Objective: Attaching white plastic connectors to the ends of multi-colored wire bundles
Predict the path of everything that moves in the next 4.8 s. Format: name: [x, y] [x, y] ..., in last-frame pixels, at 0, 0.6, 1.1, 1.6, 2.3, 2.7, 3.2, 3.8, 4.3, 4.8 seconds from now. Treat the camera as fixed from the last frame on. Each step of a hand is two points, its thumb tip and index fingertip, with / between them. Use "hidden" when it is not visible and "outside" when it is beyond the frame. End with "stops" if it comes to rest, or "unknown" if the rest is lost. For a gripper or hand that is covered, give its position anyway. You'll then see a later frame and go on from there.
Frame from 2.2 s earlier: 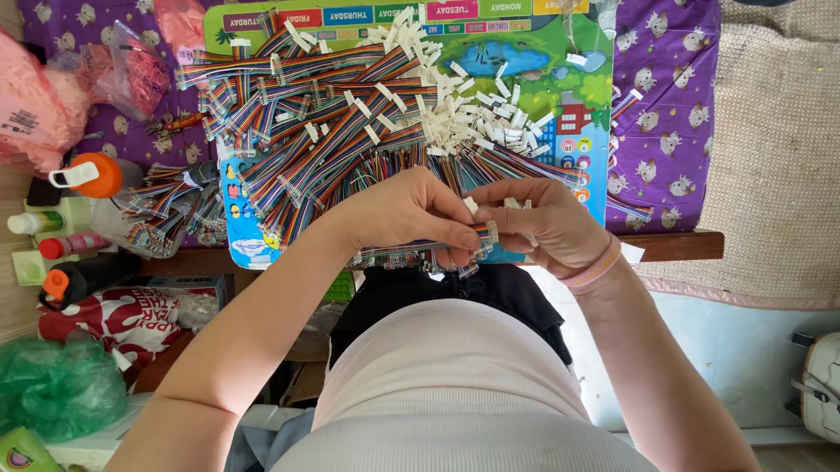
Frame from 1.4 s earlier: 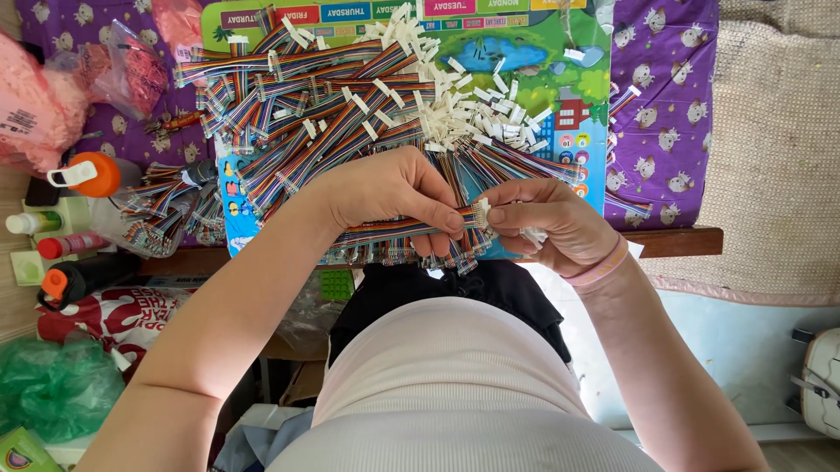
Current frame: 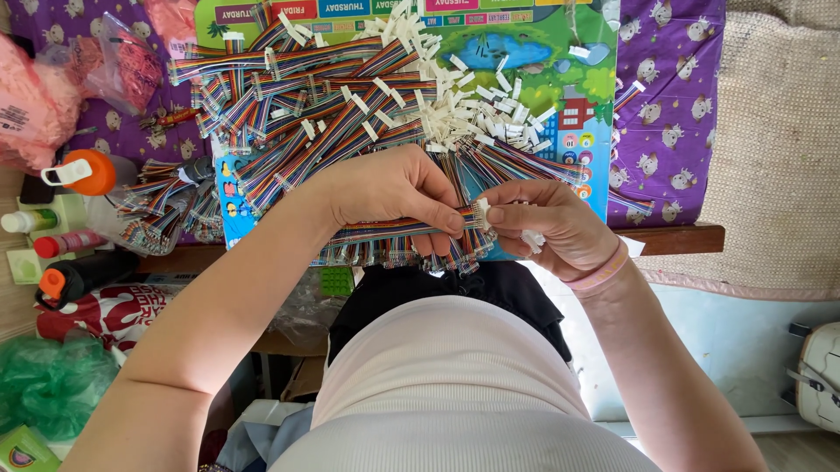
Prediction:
rainbow ribbon wire bundle: [407, 228] [408, 228] [406, 227] [408, 233] [402, 231] [415, 213] [406, 219] [380, 196] [348, 160] [342, 164]
rainbow ribbon wire bundle: hidden hidden hidden hidden hidden hidden hidden hidden [534, 161] [533, 143]
white plastic connector: [483, 210] [483, 209] [484, 211] [482, 207] [472, 217] [483, 198] [476, 204] [438, 172] [414, 148] [387, 121]
handful of white plastic connectors: [532, 239] [528, 238] [532, 241] [524, 212] [512, 222] [520, 210] [513, 212] hidden hidden hidden
left hand: [465, 233]/[468, 231] [464, 230]/[471, 229] [465, 230]/[468, 229] [464, 226]/[465, 230] [452, 228]/[454, 245] [460, 195]/[456, 217] [452, 205]/[449, 220] [422, 181]/[425, 193] [401, 142]/[399, 119] [538, 207]/[549, 195]
right hand: [491, 220]/[479, 204] [489, 218]/[477, 203] [489, 223]/[477, 207] [480, 218]/[477, 204] [471, 223]/[471, 214] [479, 207]/[482, 202] [476, 212]/[473, 206] [500, 189]/[498, 202] [571, 180]/[574, 170] [540, 217]/[528, 214]

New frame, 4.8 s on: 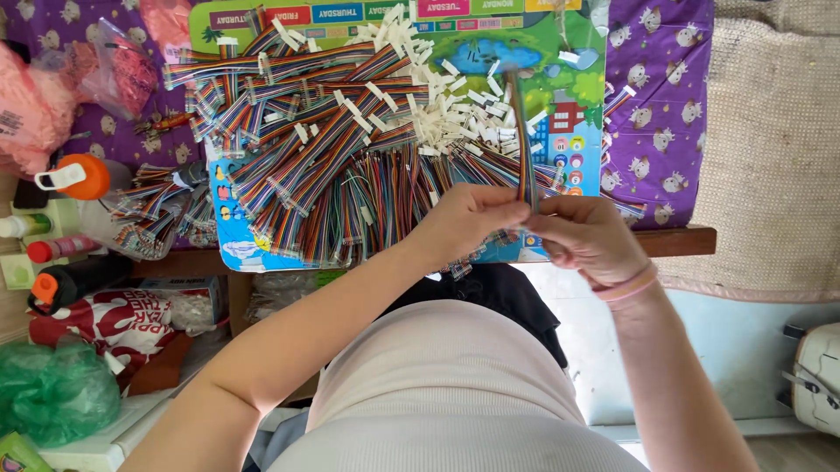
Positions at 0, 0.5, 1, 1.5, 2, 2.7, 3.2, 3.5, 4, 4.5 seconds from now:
rainbow ribbon wire bundle: [522, 147] [495, 147] [471, 158] [459, 181] [458, 236] [454, 243] [453, 245] [443, 241] [428, 225] [430, 241]
left hand: [527, 209]/[538, 198] [509, 213]/[517, 194] [505, 207]/[513, 200] [450, 114]/[465, 118] [493, 196]/[497, 201] [491, 212]/[496, 208] [491, 214]/[491, 214] [495, 205]/[497, 209] [469, 193]/[478, 198] [475, 222]/[483, 224]
right hand: [531, 219]/[519, 217] [505, 232]/[502, 231] [491, 232]/[488, 229] [488, 253]/[483, 250] [501, 164]/[485, 166] [499, 182]/[490, 183] [494, 177]/[479, 184] [503, 173]/[489, 179] [511, 195]/[491, 176] [491, 217]/[479, 195]

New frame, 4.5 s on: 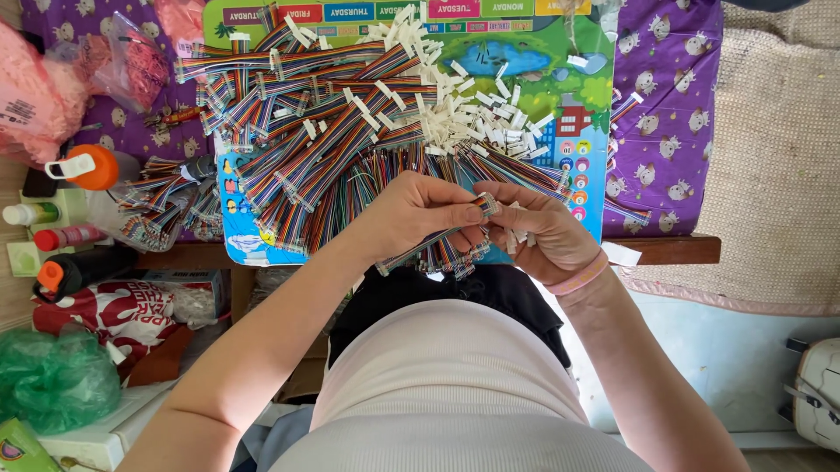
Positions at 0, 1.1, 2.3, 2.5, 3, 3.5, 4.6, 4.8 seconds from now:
rainbow ribbon wire bundle: [433, 237] [414, 245] [410, 229] [408, 229] [404, 231] [414, 214] [365, 157] [365, 157]
white plastic connector: [488, 202] [487, 227] [487, 215] [484, 211] [472, 215] [482, 204] [401, 115] [401, 115]
handful of white plastic connectors: [518, 231] [534, 249] [531, 229] [524, 218] [514, 223] [518, 215] hidden hidden
left hand: [478, 218]/[486, 221] [472, 246]/[470, 250] [466, 230]/[472, 236] [469, 228]/[472, 235] [455, 229]/[458, 245] [459, 210]/[451, 230] [445, 167]/[450, 159] [511, 205]/[525, 205]
right hand: [495, 216]/[483, 193] [495, 235]/[482, 220] [489, 224]/[485, 214] [481, 225]/[480, 215] [471, 227]/[472, 216] [478, 215]/[482, 209] [550, 200]/[554, 203] [556, 225]/[549, 232]

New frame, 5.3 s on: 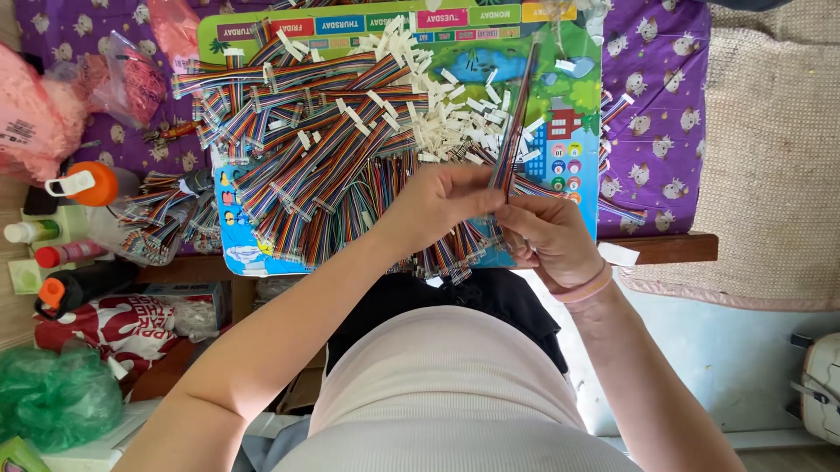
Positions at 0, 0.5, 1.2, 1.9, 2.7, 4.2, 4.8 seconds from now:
rainbow ribbon wire bundle: [508, 147] [486, 158] [469, 159] [466, 232] [456, 237] [450, 234] [447, 234]
handful of white plastic connectors: hidden [525, 253] hidden hidden [532, 201] [519, 215] [521, 224]
left hand: [507, 195]/[517, 187] [484, 196]/[487, 197] [487, 172]/[499, 170] [507, 196]/[502, 212] [498, 213]/[500, 222] [487, 216]/[488, 222] [483, 214]/[485, 217]
right hand: [498, 209]/[509, 236] [506, 203]/[497, 240] [481, 234]/[480, 241] [514, 163]/[504, 182] [499, 187]/[490, 184] [506, 180]/[509, 207] [504, 169]/[506, 215]

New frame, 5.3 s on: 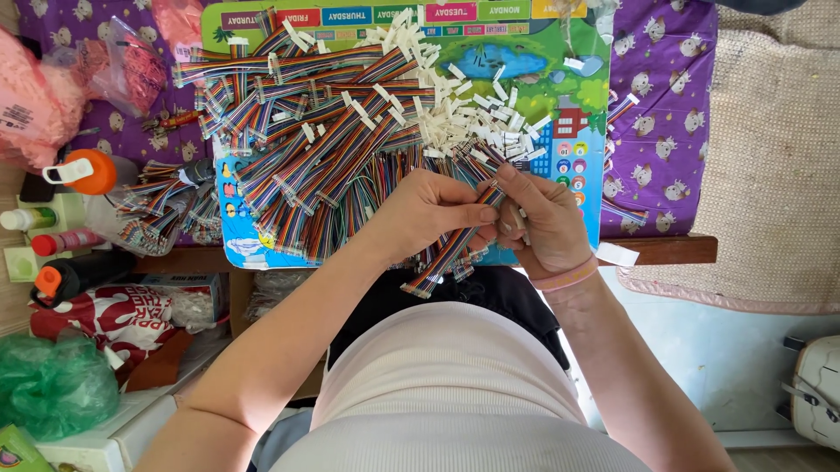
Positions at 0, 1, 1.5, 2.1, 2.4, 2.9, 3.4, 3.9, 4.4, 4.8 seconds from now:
rainbow ribbon wire bundle: [455, 240] [447, 233] [437, 246] [438, 246] [436, 253] [421, 248] [420, 246] [420, 242] [415, 242] [419, 248]
white plastic connector: hidden hidden [495, 211] [481, 211] [485, 223] [494, 235] [494, 232] [497, 227] stops
handful of white plastic connectors: [521, 223] [522, 218] [522, 230] [530, 249] [533, 252] [538, 256] [540, 255] [541, 253] [541, 255] [531, 233]
left hand: [493, 217]/[493, 219] [493, 198]/[501, 204] [488, 229]/[490, 235] [487, 235]/[491, 240] [492, 255]/[491, 258] [480, 253]/[479, 258] [480, 257]/[477, 259] [483, 245]/[481, 249] stops
right hand: [504, 170]/[499, 203] [533, 180]/[489, 166] [502, 208]/[490, 187] [495, 230]/[483, 214] [497, 242]/[484, 228] [506, 242]/[490, 228] [506, 239]/[491, 226] [506, 236]/[494, 220] [501, 233]/[494, 226] [491, 235]/[489, 229]

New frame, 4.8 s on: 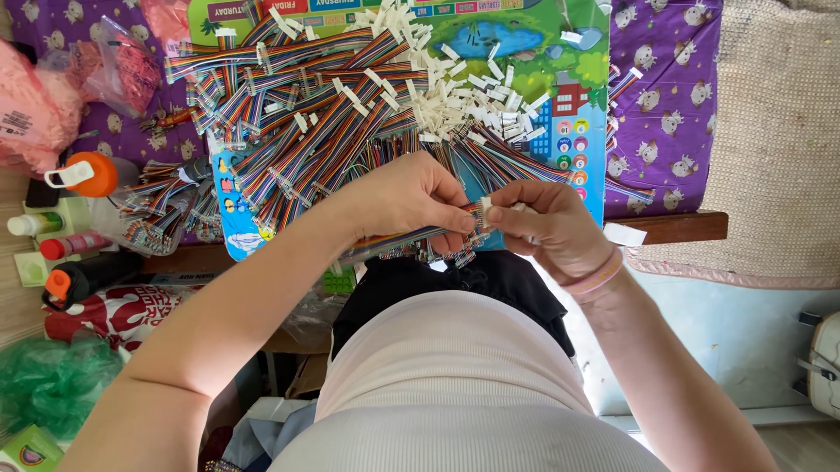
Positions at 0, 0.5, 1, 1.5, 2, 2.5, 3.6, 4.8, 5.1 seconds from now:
rainbow ribbon wire bundle: [412, 233] [401, 240] [406, 210] [402, 211] [401, 209] [403, 214] [348, 130] stops
white plastic connector: [486, 207] [472, 217] [476, 196] [469, 195] [469, 193] [465, 197] hidden hidden hidden
handful of white plastic connectors: [525, 212] [510, 221] [507, 204] [505, 207] [504, 213] [505, 218] hidden hidden hidden
pile of rainbow wire bundles with connectors: [291, 102] [291, 102] [291, 102] [291, 102] [291, 102] [291, 102] [276, 96] [282, 82] [274, 78]
left hand: [472, 228]/[471, 233] [454, 226]/[461, 244] [450, 204]/[459, 218] [447, 188]/[442, 204] [450, 189]/[443, 205] [449, 199]/[450, 209] [321, 151]/[306, 93] [305, 131]/[301, 39] [296, 126]/[302, 45]
right hand: [485, 217]/[482, 211] [474, 227]/[473, 220] [474, 206]/[477, 201] [469, 205]/[468, 201] [468, 203]/[467, 199] [466, 205]/[465, 201] [369, 217]/[355, 203] [376, 206]/[352, 197] [378, 204]/[355, 195]

